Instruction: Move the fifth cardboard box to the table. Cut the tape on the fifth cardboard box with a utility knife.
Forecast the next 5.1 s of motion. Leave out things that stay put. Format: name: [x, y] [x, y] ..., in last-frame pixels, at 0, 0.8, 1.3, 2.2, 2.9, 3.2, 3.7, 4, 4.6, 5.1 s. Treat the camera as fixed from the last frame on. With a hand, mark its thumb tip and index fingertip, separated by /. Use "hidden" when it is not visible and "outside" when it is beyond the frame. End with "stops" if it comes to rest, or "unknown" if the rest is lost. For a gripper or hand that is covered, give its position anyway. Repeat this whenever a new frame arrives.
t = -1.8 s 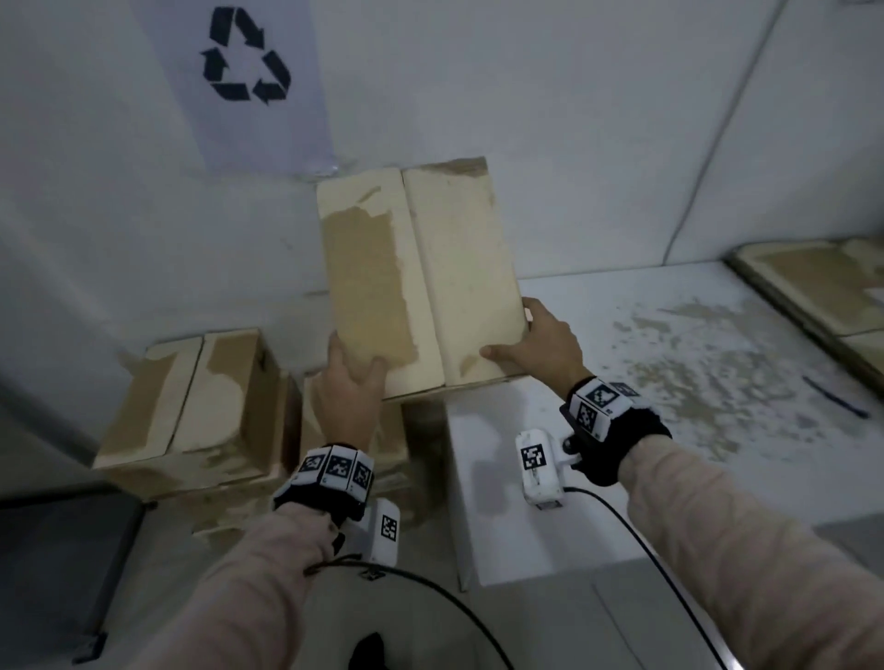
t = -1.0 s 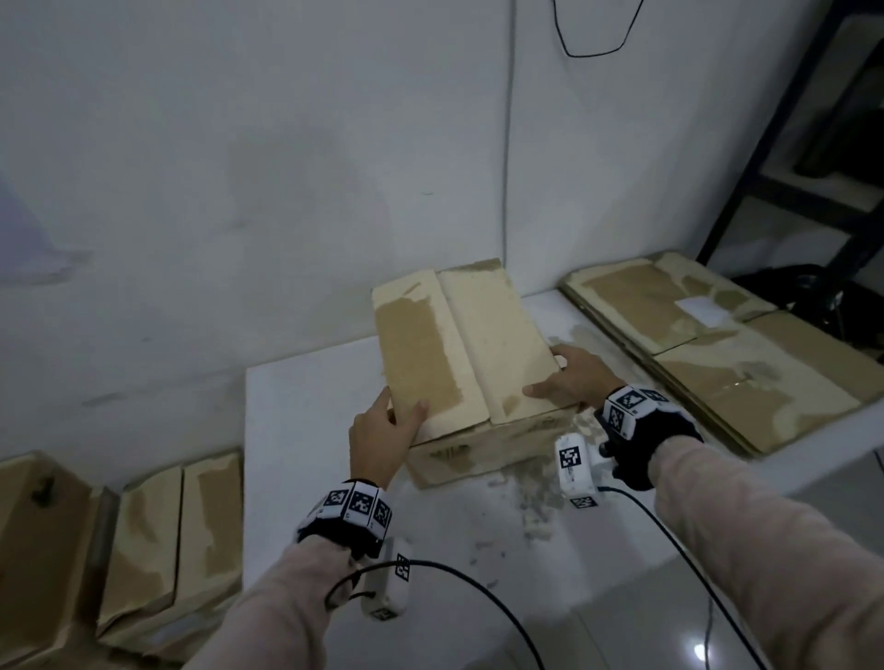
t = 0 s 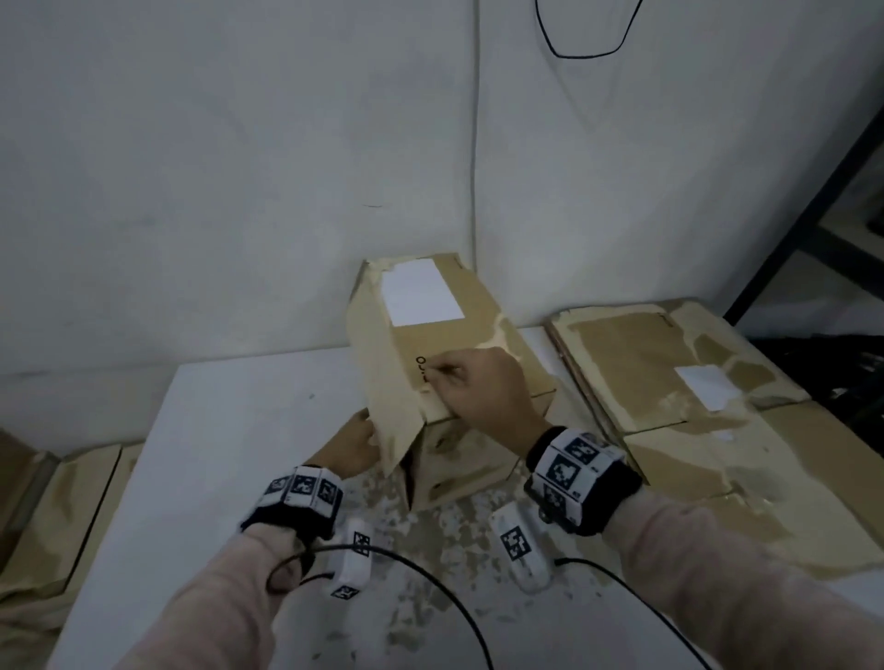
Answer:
cardboard box with torn surface and white label: [442, 370] [453, 385] [408, 408] [404, 420] [386, 420] [374, 412] stops
blue-handled utility knife: [600, 520] [600, 520] [598, 512] [594, 499] [388, 326] [380, 322] [376, 321] [376, 324] [378, 338] [376, 320]
left hand: [384, 444]/[392, 421] [413, 412]/[401, 405] [329, 442]/[353, 453] [317, 451]/[337, 451] [342, 366]/[340, 346] [339, 347]/[330, 341] [341, 348]/[320, 328] stops
right hand: [430, 369]/[426, 364] [497, 324]/[476, 339] [461, 411]/[473, 373] [586, 485]/[607, 493] [392, 330]/[399, 336] [386, 329]/[395, 330] [381, 331]/[386, 327] [380, 340]/[384, 334] [382, 354]/[386, 350] [382, 331]/[385, 329]

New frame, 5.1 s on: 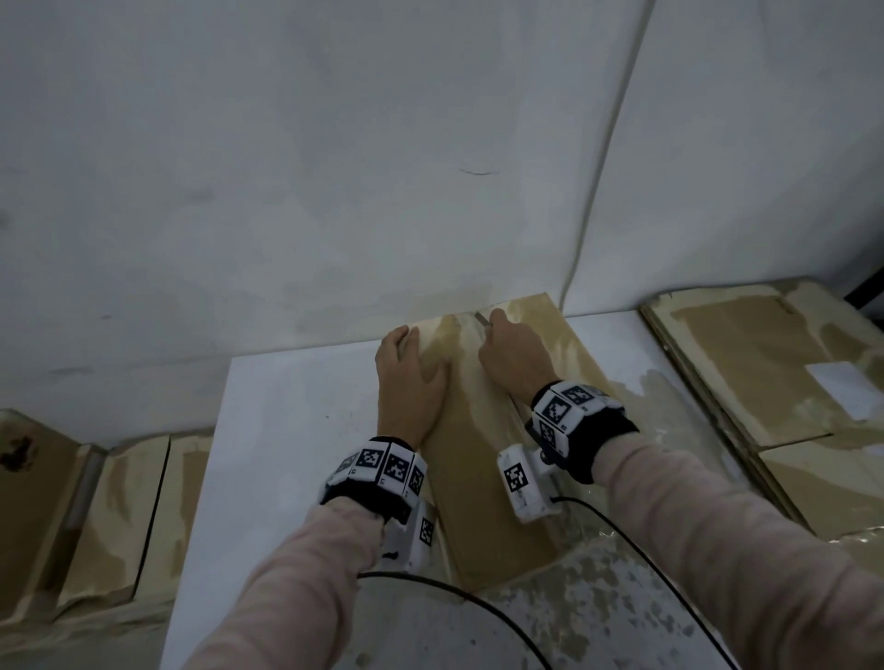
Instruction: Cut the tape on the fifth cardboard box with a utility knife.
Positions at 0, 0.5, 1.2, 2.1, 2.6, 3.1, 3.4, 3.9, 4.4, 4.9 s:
blue-handled utility knife: [483, 321] [479, 326] [486, 341] [481, 338] [492, 353] [510, 388] [526, 416] [521, 362] [512, 389] [524, 420]
right hand: [493, 335]/[491, 330] [488, 346]/[485, 341] [492, 357]/[495, 354] [490, 356]/[489, 356] [501, 371]/[503, 365] [517, 409]/[520, 408] [537, 430]/[544, 443] [536, 373]/[529, 359] [521, 410]/[522, 408] [535, 425]/[547, 437]

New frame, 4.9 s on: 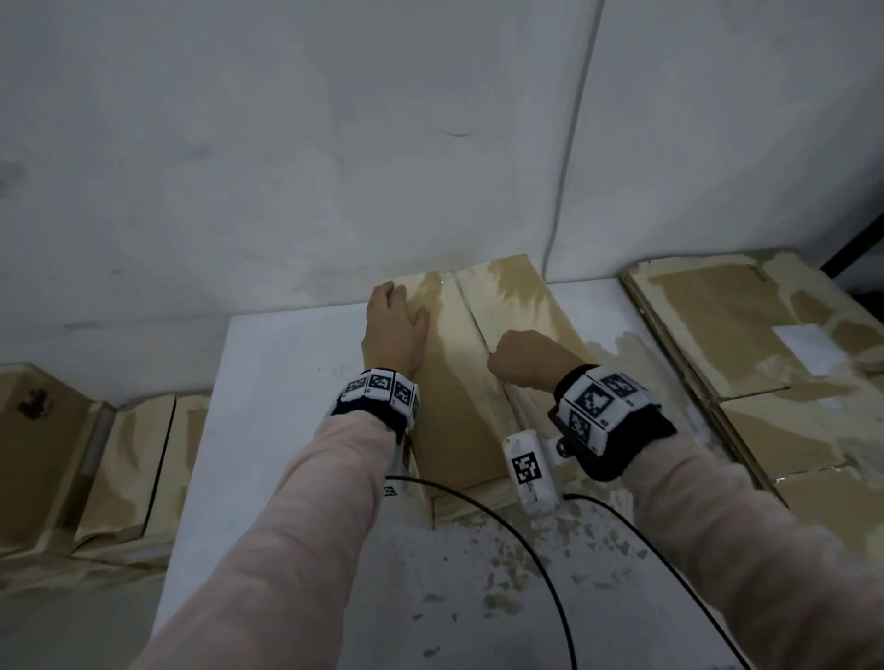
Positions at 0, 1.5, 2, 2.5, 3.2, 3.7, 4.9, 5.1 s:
cardboard box with torn surface and white label: [478, 381] [506, 403] [503, 401] [507, 404] [522, 426] [532, 438] [526, 430] [526, 433]
blue-handled utility knife: [490, 355] [545, 420] [528, 426] [555, 475] [578, 501] [561, 523] [586, 478] [631, 465]
left hand: [419, 305]/[401, 287] [479, 414]/[449, 379] [478, 412]/[448, 378] [479, 412]/[449, 379] [502, 519]/[474, 445] [507, 523]/[475, 486] [497, 515]/[474, 489] [501, 517]/[475, 487]
right hand: [502, 362]/[510, 368] [560, 442]/[555, 429] [543, 443]/[541, 440] [561, 493]/[564, 496] [595, 516]/[595, 526] [567, 530]/[572, 541] [606, 491]/[611, 488] [633, 476]/[646, 482]

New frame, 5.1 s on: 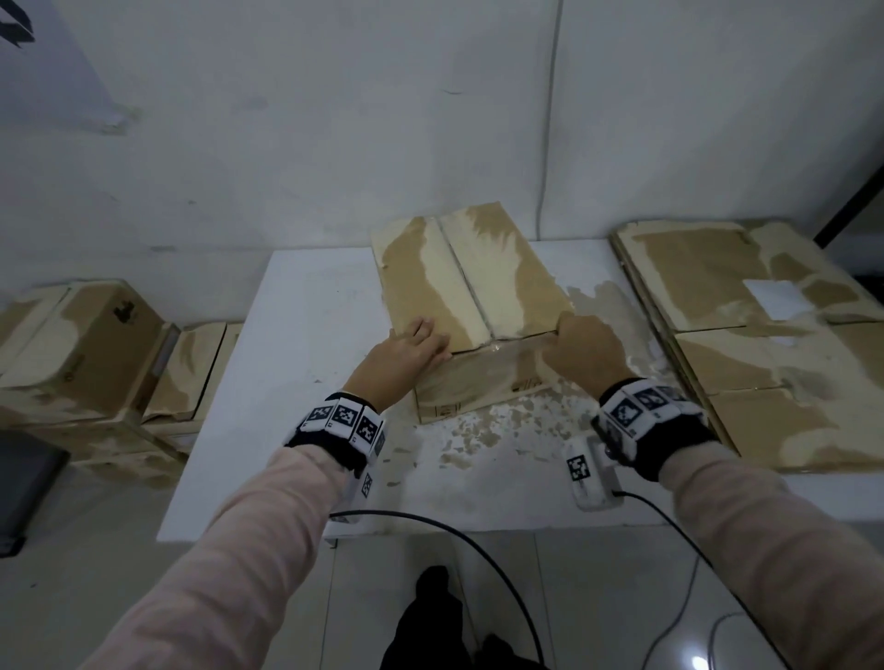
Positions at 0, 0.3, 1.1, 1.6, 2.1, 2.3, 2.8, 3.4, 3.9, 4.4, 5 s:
cardboard box with torn surface and white label: [472, 304] [467, 303] [493, 320] [508, 303] [537, 316] [538, 318] [538, 323] [536, 321] [543, 320] [534, 320] [525, 314]
blue-handled utility knife: [552, 333] [548, 291] [497, 282] [580, 282] [607, 299] [615, 315] [601, 402] [581, 386] [603, 371] [724, 350] [669, 429]
left hand: [444, 358]/[434, 350] [449, 368]/[451, 331] [412, 297]/[419, 290] [447, 324]/[475, 308] [575, 386]/[546, 343] [558, 379]/[531, 364] [482, 380]/[513, 371] [491, 379]/[526, 371] [524, 365]/[544, 364] [514, 368]/[501, 368] [491, 372]/[484, 367]
right hand: [554, 341]/[563, 346] [566, 295]/[573, 306] [506, 296]/[515, 306] [587, 293]/[598, 302] [602, 311]/[608, 325] [605, 325]/[615, 339] [584, 394]/[592, 408] [562, 376]/[574, 388] [586, 363]/[596, 383] [702, 347]/[713, 381] [648, 316]/[661, 316]

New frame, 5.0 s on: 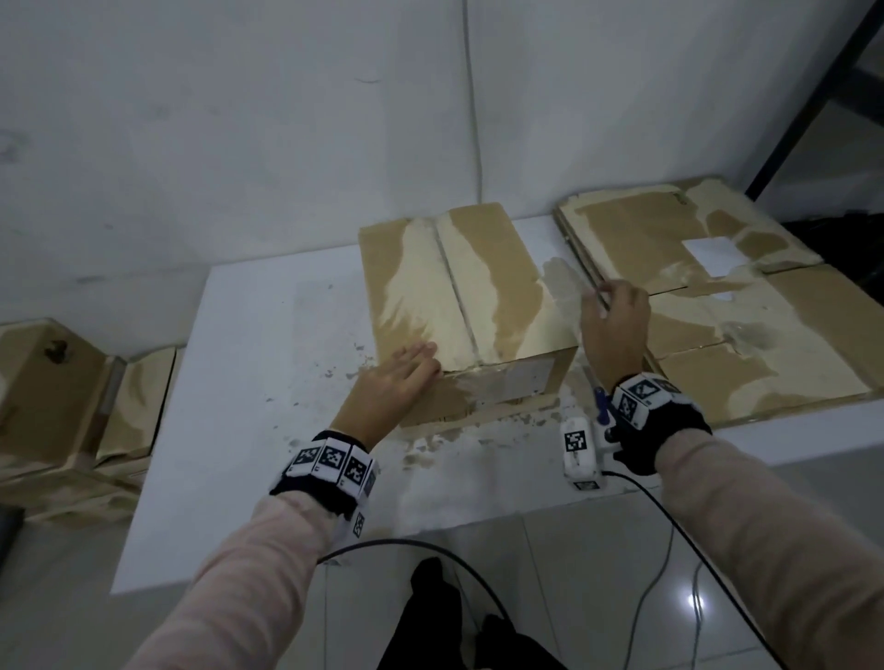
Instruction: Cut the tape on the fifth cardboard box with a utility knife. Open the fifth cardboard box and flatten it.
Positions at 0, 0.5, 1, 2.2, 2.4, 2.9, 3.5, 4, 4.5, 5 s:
cardboard box with torn surface and white label: [463, 307] [460, 305] [468, 311] [445, 313] [449, 320] [463, 340] [462, 341] [448, 320] [461, 323] [456, 321]
left hand: [436, 370]/[429, 365] [437, 367]/[437, 351] [416, 386]/[432, 367] [327, 385]/[322, 375] [328, 349]/[343, 348] [409, 409]/[390, 396] [344, 334]/[360, 298] [357, 324]/[372, 296] [356, 324]/[369, 295] [355, 327]/[359, 298]
right hand: [586, 292]/[601, 290] [487, 358]/[472, 307] [558, 281]/[542, 243] [491, 297]/[508, 291] [513, 255]/[537, 275] [474, 185]/[482, 206] [437, 284]/[403, 233] [431, 183]/[429, 131] [450, 239]/[452, 206] [574, 278]/[614, 274]

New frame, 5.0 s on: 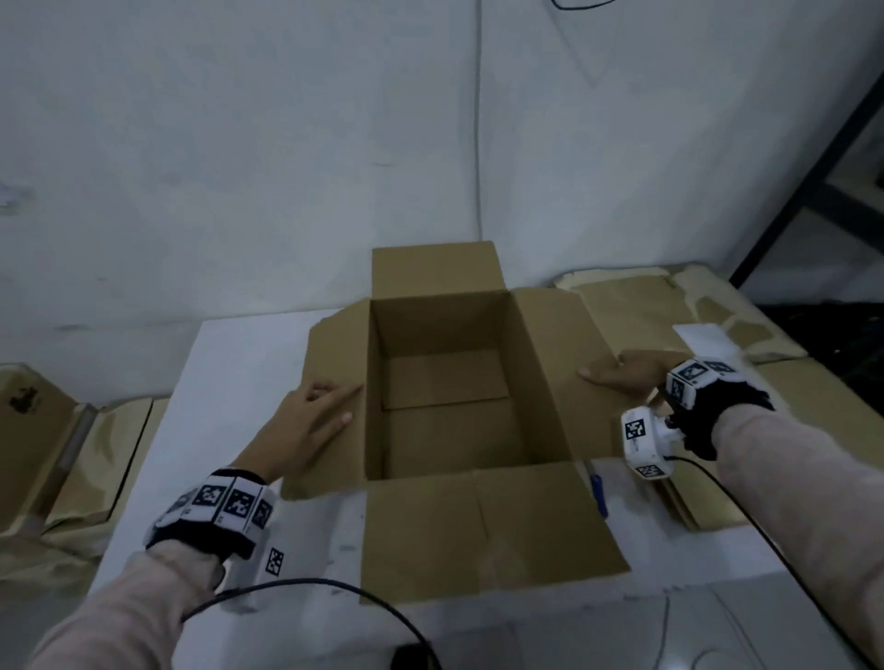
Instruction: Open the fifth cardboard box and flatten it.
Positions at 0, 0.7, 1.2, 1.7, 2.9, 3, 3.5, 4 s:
cardboard box with torn surface and white label: [456, 407] [465, 412] [409, 423] [410, 419] [436, 437] [440, 439] [422, 426] [413, 402]
left hand: [351, 411]/[358, 379] [398, 455]/[392, 406] [311, 492]/[328, 409] [354, 457]/[314, 384] [443, 392]/[436, 365] [459, 402]/[439, 368] [421, 501]/[407, 399] [430, 499]/[412, 403]
right hand: [577, 371]/[613, 365] [531, 290]/[558, 280] [467, 310]/[477, 313] [508, 366]/[521, 369] [564, 477]/[533, 458] [521, 512]/[482, 445] [438, 528]/[408, 467] [479, 246]/[482, 277]

